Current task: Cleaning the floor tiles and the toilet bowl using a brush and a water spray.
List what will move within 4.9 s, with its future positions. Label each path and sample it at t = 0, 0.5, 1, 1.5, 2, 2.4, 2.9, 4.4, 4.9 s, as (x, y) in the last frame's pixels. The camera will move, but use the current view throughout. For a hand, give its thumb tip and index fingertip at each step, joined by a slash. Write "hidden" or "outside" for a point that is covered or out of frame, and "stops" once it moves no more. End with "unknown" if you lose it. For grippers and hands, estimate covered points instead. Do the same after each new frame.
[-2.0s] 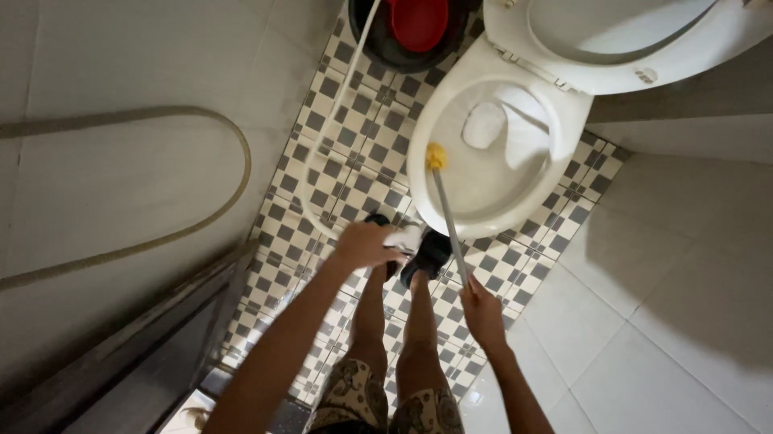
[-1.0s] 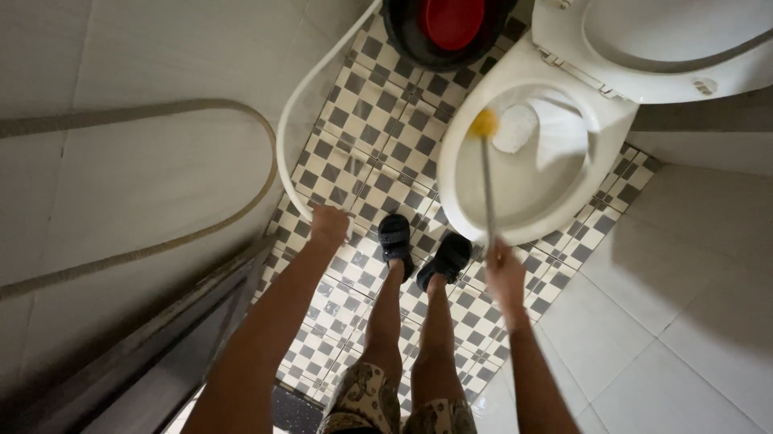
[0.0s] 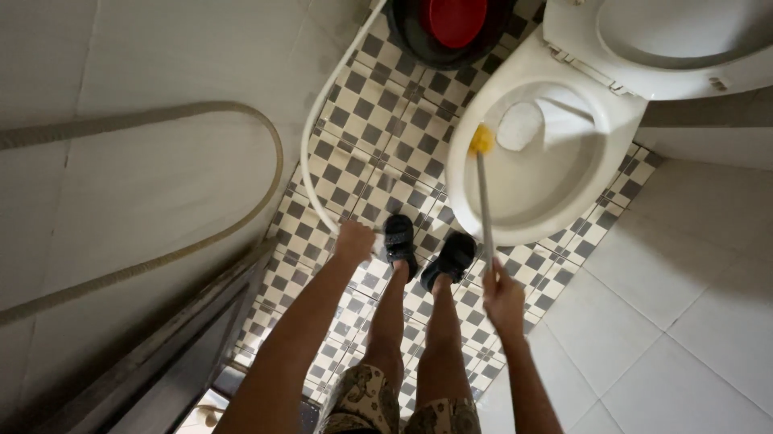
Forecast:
yellow toilet brush with metal handle: (486, 207) (500, 172) (479, 204) (474, 209) (496, 178) (485, 222) (493, 251) (430, 228) (406, 218)
white bidet sprayer with hose: (367, 244) (393, 242) (357, 231) (354, 202) (365, 206) (359, 214) (304, 248) (347, 241) (287, 253)
left hand: (362, 257)/(354, 243) (388, 258)/(379, 246) (353, 241)/(345, 235) (346, 203)/(347, 204) (360, 213)/(356, 210) (358, 220)/(352, 218) (292, 251)/(294, 248) (338, 243)/(337, 233) (280, 252)/(281, 249)
right hand: (486, 273)/(494, 260) (488, 230)/(495, 218) (477, 270)/(482, 255) (468, 275)/(477, 259) (492, 236)/(497, 223) (488, 290)/(494, 271) (492, 337)/(501, 317) (436, 279)/(442, 263) (412, 269)/(417, 248)

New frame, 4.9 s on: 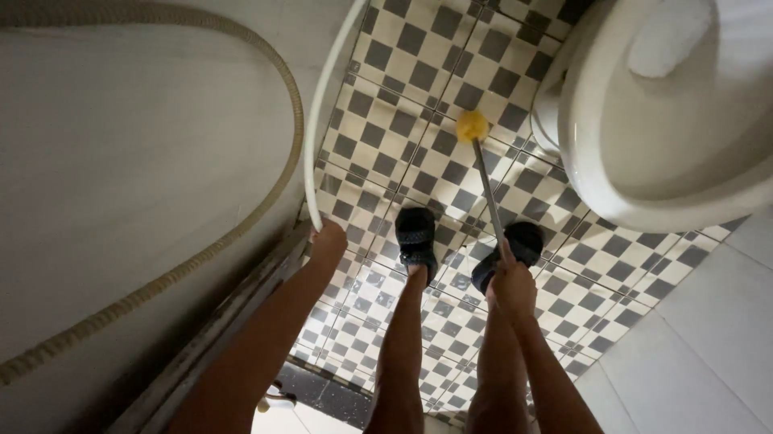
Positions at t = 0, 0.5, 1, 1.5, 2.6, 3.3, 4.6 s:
yellow toilet brush with metal handle: (488, 190) (485, 171) (518, 207) (501, 217) (463, 275) (456, 274) (483, 256)
white bidet sprayer with hose: (330, 242) (327, 254) (429, 259) (463, 295) (350, 324) (354, 316) (417, 257)
left hand: (321, 242)/(322, 238) (320, 253)/(324, 245) (426, 261)/(423, 261) (460, 302)/(456, 296) (342, 340)/(342, 309) (344, 332)/(348, 310) (408, 274)/(399, 251)
right hand: (499, 261)/(506, 232) (497, 242)/(503, 217) (529, 277)/(537, 255) (515, 277)/(521, 249) (498, 326)/(493, 304) (491, 323)/(485, 303) (481, 323)/(497, 299)

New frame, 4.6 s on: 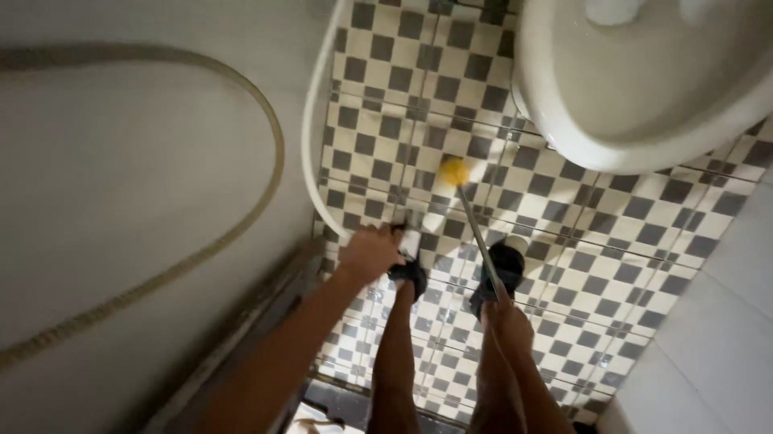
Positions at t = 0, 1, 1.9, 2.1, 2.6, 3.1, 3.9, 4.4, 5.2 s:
yellow toilet brush with metal handle: (478, 237) (506, 185) (581, 344) (626, 353) (517, 353) (467, 296) (399, 325) (372, 303) (353, 305)
white bidet sprayer with hose: (403, 245) (403, 268) (578, 383) (617, 415) (612, 409) (547, 383) (445, 336) (441, 340) (410, 314)
left hand: (398, 262)/(386, 242) (392, 289)/(395, 257) (562, 394)/(579, 369) (605, 426)/(614, 402) (613, 426)/(606, 395) (546, 391)/(547, 374) (452, 326)/(457, 329) (449, 332)/(452, 337) (420, 303)/(419, 316)
right hand: (488, 305)/(500, 279) (510, 260)/(522, 239) (541, 384)/(556, 378) (578, 372)/(587, 371) (472, 367)/(482, 366) (430, 295)/(414, 280) (370, 305)/(370, 311) (341, 276)/(343, 286) (321, 276)/(323, 289)

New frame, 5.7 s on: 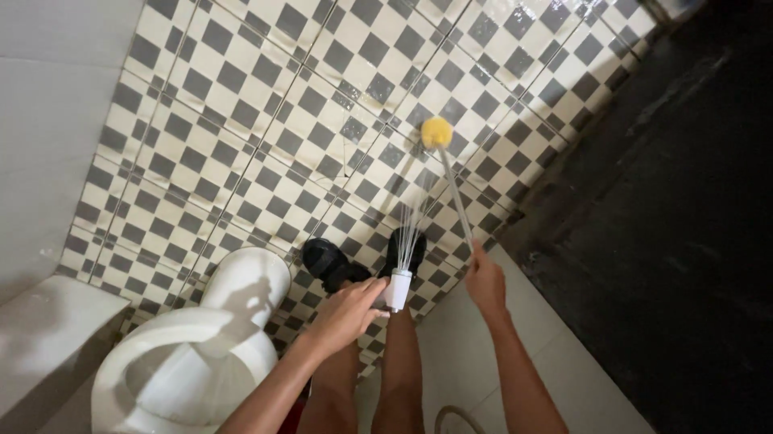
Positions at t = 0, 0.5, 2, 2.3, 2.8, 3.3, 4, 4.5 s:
yellow toilet brush with metal handle: (455, 193) (462, 207) (527, 145) (503, 203) (488, 211) (480, 224) (483, 198) (441, 208)
white bidet sprayer with hose: (394, 293) (401, 292) (419, 297) (417, 300) (417, 300) (422, 295) (420, 297) (416, 290)
left hand: (377, 312)/(386, 280) (387, 311)/(390, 277) (401, 309)/(416, 284) (399, 313)/(418, 290) (398, 314)/(414, 291) (400, 306)/(417, 280) (397, 310)/(408, 290) (409, 312)/(403, 284)
right hand: (475, 258)/(481, 238) (468, 273)/(477, 252) (513, 209)/(526, 191) (497, 268)/(510, 251) (485, 276)/(495, 259) (477, 293)/(489, 276) (481, 262)/(491, 240) (451, 277)/(458, 249)

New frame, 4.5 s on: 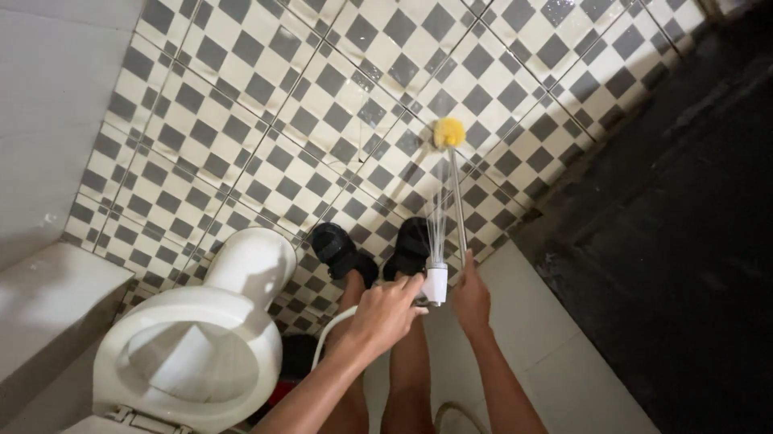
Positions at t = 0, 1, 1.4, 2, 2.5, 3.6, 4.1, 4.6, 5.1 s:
yellow toilet brush with metal handle: (459, 200) (492, 139) (481, 127) (518, 139) (540, 155) (485, 116) (452, 150) (476, 203) (406, 212)
white bidet sprayer with hose: (431, 287) (431, 296) (424, 284) (434, 291) (432, 301) (391, 254) (403, 254) (421, 286) (389, 288)
left hand: (422, 309)/(418, 280) (425, 320)/(420, 289) (421, 313)/(412, 291) (429, 317)/(424, 286) (417, 326)/(426, 297) (395, 280)/(380, 261) (395, 280)/(389, 250) (413, 308)/(408, 288) (388, 314)/(378, 290)
right hand: (463, 272)/(473, 244) (489, 214)/(500, 193) (479, 212)/(491, 188) (503, 210)/(508, 196) (523, 219)/(537, 205) (481, 194)/(491, 176) (466, 217)/(477, 201) (490, 268)/(497, 246) (430, 282)/(432, 254)

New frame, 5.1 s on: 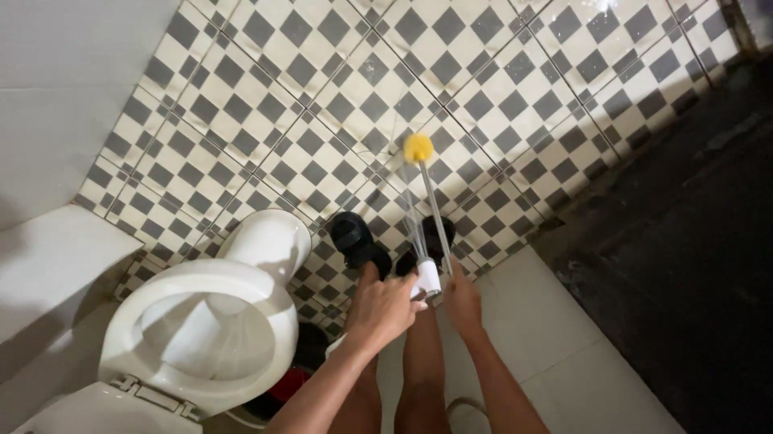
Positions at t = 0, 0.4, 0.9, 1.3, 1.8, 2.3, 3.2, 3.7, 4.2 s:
yellow toilet brush with metal handle: (435, 211) (438, 119) (459, 128) (527, 221) (512, 192) (495, 142) (520, 226) (513, 202) (472, 165)
white bidet sprayer with hose: (424, 281) (439, 285) (435, 269) (454, 296) (452, 298) (444, 276) (456, 299) (450, 295) (426, 259)
left hand: (422, 306)/(413, 282) (417, 306)/(426, 278) (424, 293)/(423, 261) (437, 312)/(447, 284) (428, 319)/(443, 292) (434, 299)/(435, 268) (439, 317)/(448, 291) (426, 310)/(440, 283) (421, 283)/(414, 253)
right hand: (453, 282)/(457, 254) (434, 202)/(440, 168) (477, 211)/(481, 185) (521, 284)/(531, 274) (487, 247)/(497, 234) (473, 211)/(490, 180) (508, 288)/(520, 269) (511, 275)/(522, 252) (481, 242)/(488, 220)

